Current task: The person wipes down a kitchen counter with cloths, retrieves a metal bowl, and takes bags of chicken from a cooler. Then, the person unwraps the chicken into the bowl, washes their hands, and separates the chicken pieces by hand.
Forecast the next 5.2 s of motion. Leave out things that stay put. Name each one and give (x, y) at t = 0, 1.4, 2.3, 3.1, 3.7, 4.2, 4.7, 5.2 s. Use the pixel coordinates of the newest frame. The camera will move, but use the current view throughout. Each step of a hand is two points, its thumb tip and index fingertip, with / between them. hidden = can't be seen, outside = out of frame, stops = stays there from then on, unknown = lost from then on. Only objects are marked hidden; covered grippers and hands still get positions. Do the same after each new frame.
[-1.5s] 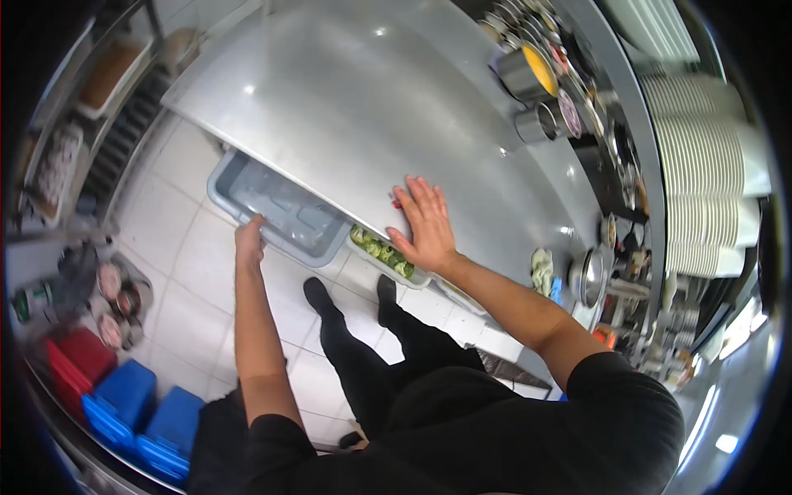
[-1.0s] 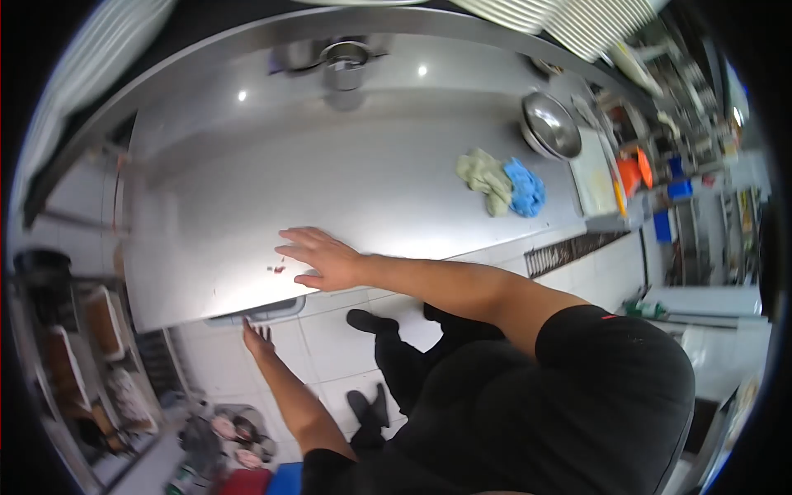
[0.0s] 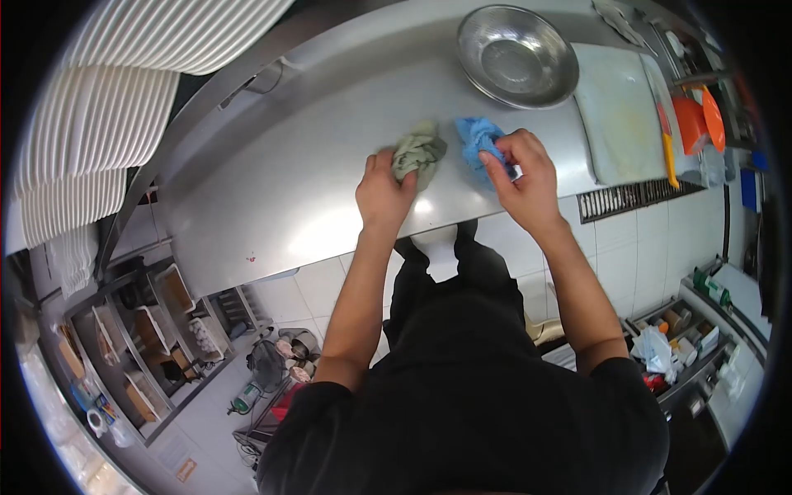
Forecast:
green and blue cloths: (448, 151) (329, 93) (211, 150) (176, 111) (190, 219) (190, 117) (200, 277) (211, 239)
left hand: (413, 173)/(393, 158) (266, 243)/(249, 240) (264, 252)/(246, 247) (200, 275)/(188, 288) (197, 279)/(187, 292) (198, 281)/(188, 294) (199, 301)/(200, 312) (198, 302)/(203, 306)
right hand: (486, 155)/(496, 153) (298, 129)/(286, 104) (189, 181)/(186, 170) (163, 127)/(166, 117) (182, 241)/(173, 242) (175, 137)/(179, 115) (196, 297)/(188, 291) (187, 253)/(184, 248)

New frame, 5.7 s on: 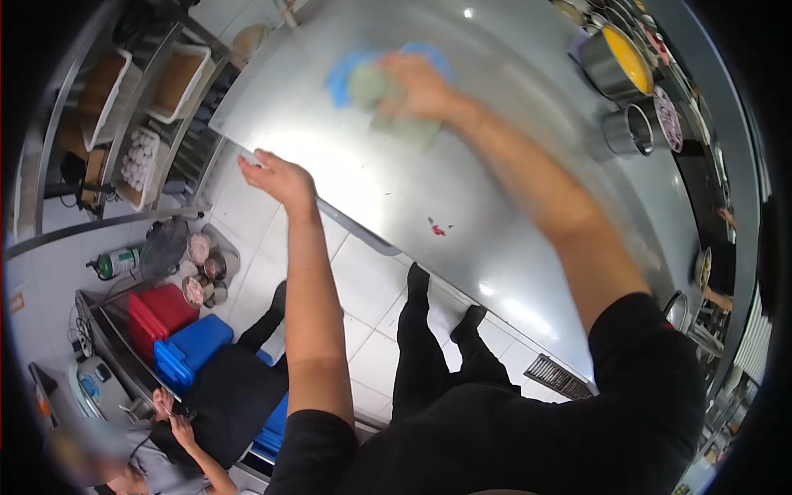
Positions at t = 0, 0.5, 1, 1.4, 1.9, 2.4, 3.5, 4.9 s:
green and blue cloths: (386, 89) (557, 323) (405, 215) (481, 238) (567, 275) (508, 98) (575, 336) (660, 220)
steel colander bowl: (677, 313) (677, 313) (677, 313) (677, 313) (677, 313) (677, 313) (677, 313) (654, 250)
steel colander bowl: hidden (650, 323) (650, 323) (650, 323) (650, 323) (650, 323) (650, 323) (621, 250)
left hand: (259, 150)/(240, 161) (271, 136)/(237, 140) (281, 132)/(253, 119) (295, 127)/(270, 102) (308, 125)/(292, 99) (309, 127)/(289, 102) (496, 217)/(480, 166) (640, 253)/(632, 245)
right hand: (382, 101)/(376, 66) (561, 334)/(564, 319) (379, 239)/(375, 205) (486, 235)/(497, 209) (558, 291)/(581, 284) (509, 84)/(530, 82) (574, 349)/(590, 340) (672, 213)/(677, 215)

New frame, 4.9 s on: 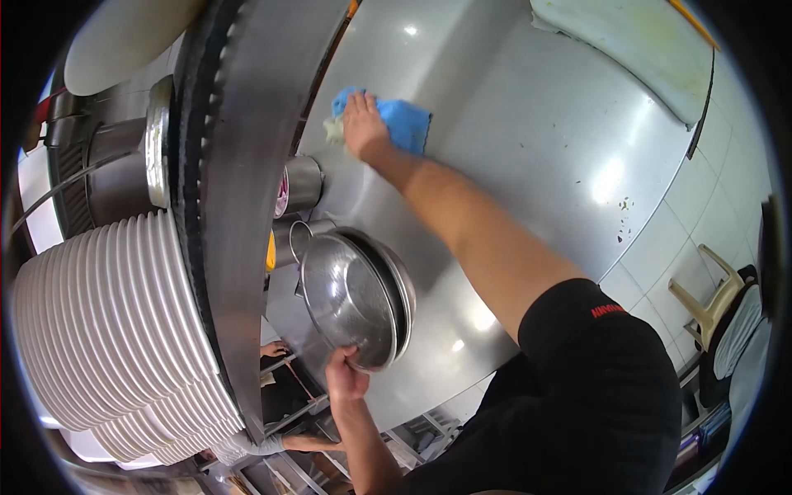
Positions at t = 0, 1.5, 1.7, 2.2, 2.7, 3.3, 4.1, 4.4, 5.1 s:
green and blue cloths: (375, 121) (584, 106) (584, 106) (584, 106) (584, 106) (584, 106) (438, 228) (461, 161) (532, 214)
steel colander bowl: (348, 301) (358, 337) (349, 362) (308, 311) (308, 305) (306, 320) stops
steel colander bowl: (386, 291) (432, 288) (408, 284) (325, 247) (326, 239) stops
left hand: (348, 345)/(355, 332) (336, 367)/(344, 358) (337, 388)/(343, 379) (313, 336)/(319, 328) (312, 327)/(321, 321) (390, 345)/(386, 340) (420, 362)/(412, 353) (402, 362)/(395, 352) (410, 344)/(401, 331)
right hand: (348, 122)/(349, 102) (467, 295)/(480, 280) (459, 285)/(462, 270) (352, 227)/(359, 228) (365, 288)/(367, 278) (553, 250)/(546, 233) (414, 260)/(398, 227) (436, 173)/(436, 149) (509, 246)/(504, 203)

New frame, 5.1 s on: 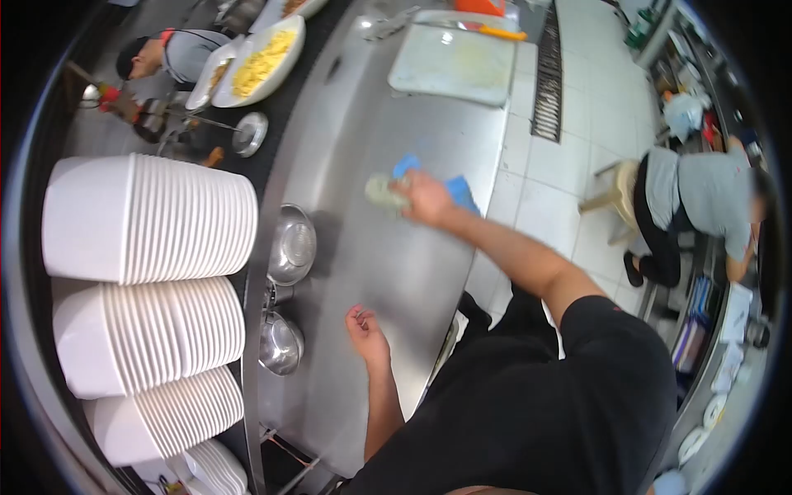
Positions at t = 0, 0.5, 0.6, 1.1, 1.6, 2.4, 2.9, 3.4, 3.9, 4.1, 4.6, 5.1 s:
green and blue cloths: (415, 188) (487, 120) (503, 122) (421, 125) (429, 131) stops
small steel pot with blue brush: hidden (244, 13) (244, 13) (244, 13) (244, 7) (227, 7) outside (369, 87) (355, 270) (328, 308) (305, 306) (299, 284)
left hand: (370, 314)/(360, 307) (402, 284)/(393, 280) (416, 266)/(405, 261) (404, 39)/(380, 19) outside outside outside (411, 105)/(387, 99) (384, 278)/(374, 286) (351, 313)/(345, 319) (313, 319)/(305, 320) (364, 252)/(351, 265)
right hand: (408, 209)/(395, 186) (498, 131)/(499, 109) (517, 130)/(518, 110) (447, 123)/(423, 102) (463, 129)/(432, 110) (472, 119)/(436, 111) (465, 118)/(433, 112) (461, 117)/(433, 115) (453, 119)/(427, 116) (453, 121)/(427, 116) stops

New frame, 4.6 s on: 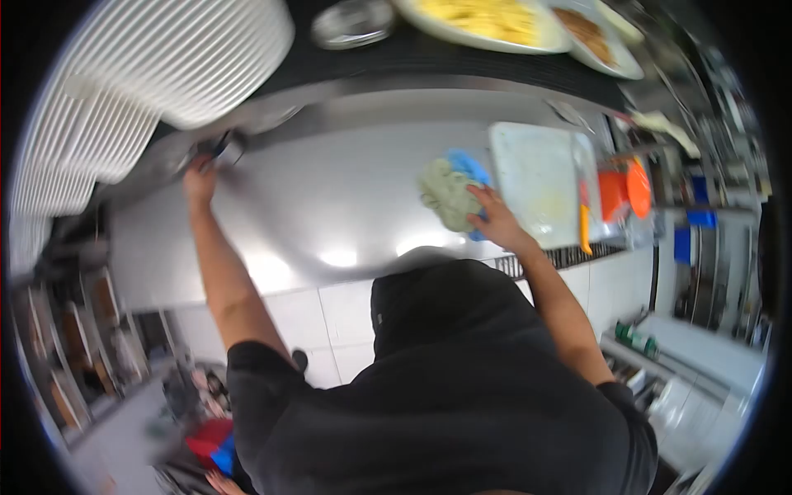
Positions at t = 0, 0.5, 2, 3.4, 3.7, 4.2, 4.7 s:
left hand: (212, 164)/(207, 156) (297, 182)/(278, 177) (650, 289)/(649, 276) (661, 251)/(657, 250) (681, 252)/(678, 251) (684, 231)/(681, 231) (699, 224)/(697, 222)
right hand: (471, 217)/(471, 186) (470, 221)/(470, 190) (594, 316)/(591, 319) (679, 305)/(676, 305) (660, 315)/(657, 317) (697, 271)/(694, 272) (698, 280)/(695, 280)

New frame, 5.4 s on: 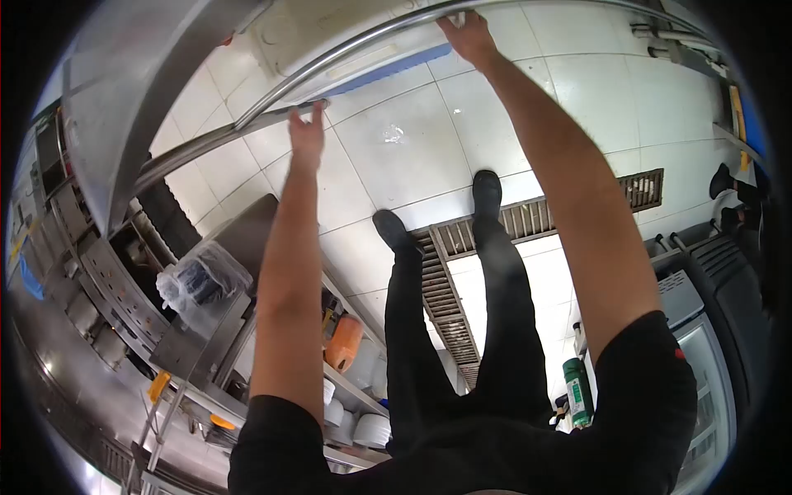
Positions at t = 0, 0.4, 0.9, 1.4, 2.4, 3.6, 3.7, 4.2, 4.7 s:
blue cooler with white lid: (353, 43) (357, 31) (407, 85) (451, 129) stops
bag of raw chicken: hidden hidden hidden hidden (458, 106) (628, 225) (649, 250) hidden hidden
left hand: (320, 102)/(296, 109) (284, 74)/(283, 84) (360, 137)/(337, 133) (398, 182)/(368, 180) (331, 79)/(273, 76) (333, 146)/(251, 129) (362, 219)/(290, 193) (393, 327)/(384, 327) (367, 271)/(364, 264)
right hand: (433, 22)/(456, 15) (426, 2)/outside (496, 56)/(505, 41) (533, 142)/(543, 140) (511, 122)/(505, 127) (647, 254)/(637, 235) (671, 292)/(659, 264) unknown

